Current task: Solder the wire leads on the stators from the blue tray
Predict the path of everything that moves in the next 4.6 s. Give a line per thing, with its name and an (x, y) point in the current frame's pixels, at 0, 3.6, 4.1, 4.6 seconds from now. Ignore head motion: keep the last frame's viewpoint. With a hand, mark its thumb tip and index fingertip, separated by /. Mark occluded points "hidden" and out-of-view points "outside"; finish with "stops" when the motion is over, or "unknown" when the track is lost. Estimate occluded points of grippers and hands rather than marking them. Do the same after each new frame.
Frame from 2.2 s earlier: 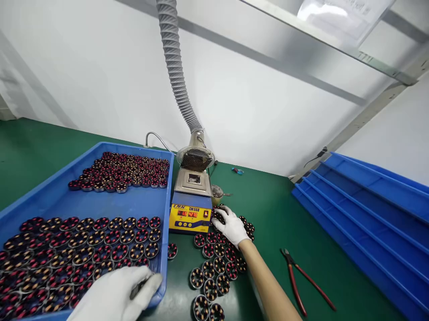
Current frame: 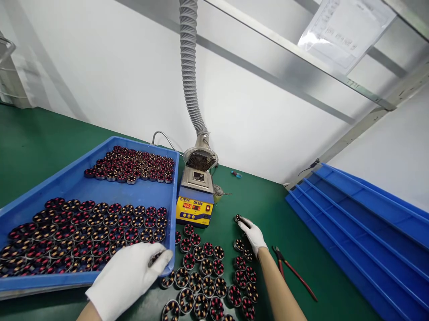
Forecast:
pile of loose stators: (211, 276) (235, 293) (236, 298) (238, 293)
right hand: (238, 217)/(238, 214) (214, 313)/(232, 279) (217, 311)/(232, 280) (212, 315)/(231, 284)

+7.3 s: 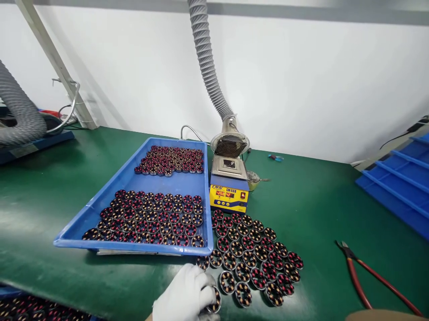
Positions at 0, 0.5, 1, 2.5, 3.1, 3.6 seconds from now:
copper-wound stator: (212, 300) (213, 299) (239, 217) (253, 196) (254, 194) (247, 189)
left hand: (219, 311)/(212, 298) (216, 312)/(212, 300) (238, 229)/(236, 224) (267, 199)/(262, 188) (251, 190)/(257, 188) (237, 186)/(255, 179)

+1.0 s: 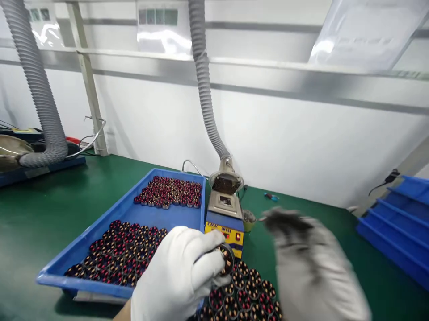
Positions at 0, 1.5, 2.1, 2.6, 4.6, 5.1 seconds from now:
copper-wound stator: (225, 259) (238, 239) (239, 238) (234, 232) hidden (305, 258)
left hand: (222, 270)/(221, 265) (246, 243)/(245, 231) (235, 233)/(241, 231) (225, 228)/(239, 223) (199, 212)/(201, 206) (228, 241)/(230, 225)

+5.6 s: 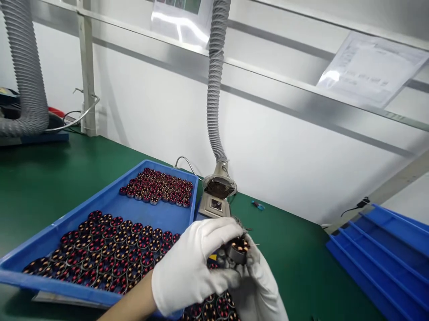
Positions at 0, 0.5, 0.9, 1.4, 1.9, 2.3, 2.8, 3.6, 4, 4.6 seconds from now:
copper-wound stator: (237, 249) (230, 248) (225, 244) (228, 242) (220, 245) (224, 245) (228, 247) stops
left hand: (236, 278)/(244, 232) (238, 256)/(240, 246) (221, 241)/(228, 235) (219, 255)/(230, 227) (214, 225)/(217, 228) (214, 230)/(219, 229) (238, 266)/(243, 240) (213, 247)/(225, 244) (209, 243)/(219, 234) (229, 244)/(234, 227)
right hand: (250, 250)/(240, 230) (232, 247)/(221, 232) (228, 245)/(218, 233) (239, 242)/(227, 233) (224, 243)/(216, 232) (229, 241)/(220, 231) (240, 241)/(228, 236) (238, 245)/(229, 238) (241, 249)/(227, 236) (215, 251)/(238, 247)

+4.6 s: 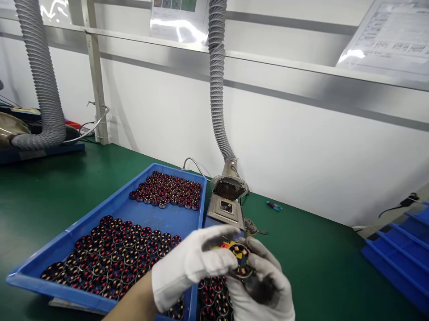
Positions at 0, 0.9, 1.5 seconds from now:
copper-wound stator: (239, 260) (238, 267) (225, 271)
left hand: (238, 257)/(245, 235) (227, 248)/(230, 228) (231, 249)/(237, 246)
right hand: (224, 263)/(249, 259) (224, 264)/(242, 266) (220, 265)/(229, 267)

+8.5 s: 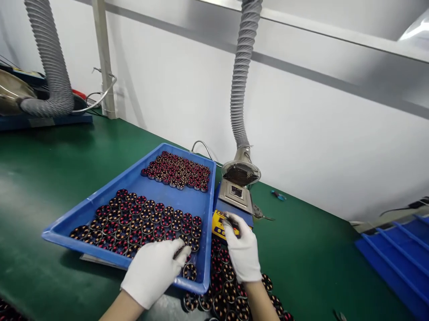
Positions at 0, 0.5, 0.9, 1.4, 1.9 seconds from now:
red-wound stator: hidden hidden (269, 228) (299, 252) (300, 264)
left hand: (185, 247)/(183, 253) (185, 247)/(184, 251) (242, 253)/(244, 231) (279, 246)/(307, 237) (292, 255)/(307, 253)
right hand: (221, 221)/(217, 214) (214, 254)/(209, 254) (281, 231)/(265, 211) (303, 255)/(296, 236) (359, 262)/(331, 259)

